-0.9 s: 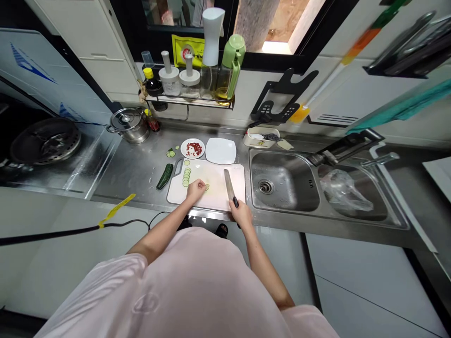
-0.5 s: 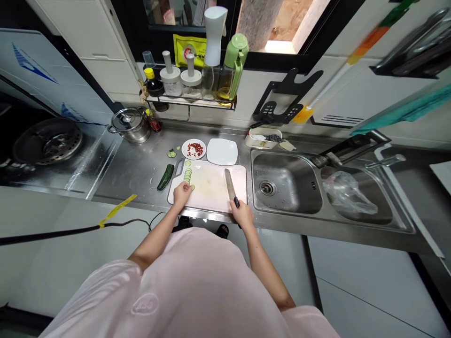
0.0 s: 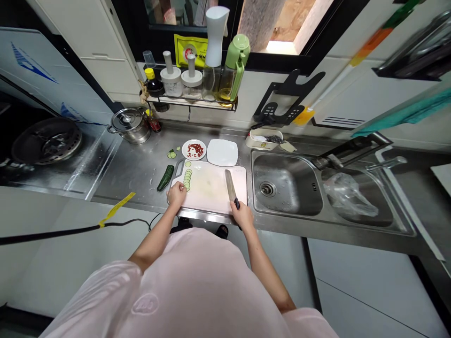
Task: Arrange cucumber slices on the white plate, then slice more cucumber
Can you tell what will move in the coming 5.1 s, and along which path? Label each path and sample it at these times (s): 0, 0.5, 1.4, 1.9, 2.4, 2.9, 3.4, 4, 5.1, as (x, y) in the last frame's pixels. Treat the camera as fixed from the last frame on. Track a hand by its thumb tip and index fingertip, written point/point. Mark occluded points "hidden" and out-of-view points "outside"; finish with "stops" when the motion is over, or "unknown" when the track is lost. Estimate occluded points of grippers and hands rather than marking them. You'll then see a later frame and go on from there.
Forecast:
kitchen knife with black handle: (232, 190) (232, 189) (232, 190) (232, 190) (230, 189) (215, 196) stops
thick cucumber slice: (187, 164) (187, 164) (188, 164) (197, 169) (204, 179) stops
left hand: (184, 188)/(183, 187) (184, 183)/(184, 181) (187, 166)/(187, 163) (195, 168)/(196, 166) (205, 175)/(208, 175) (201, 176)/(204, 175) (204, 180)/(203, 177) (201, 177)/(203, 177) (201, 176)/(203, 176)
right hand: (232, 202)/(235, 208) (233, 202)/(236, 207) (233, 202)/(236, 207) (233, 202)/(236, 207) (231, 202)/(234, 206) (219, 210)/(224, 214) stops

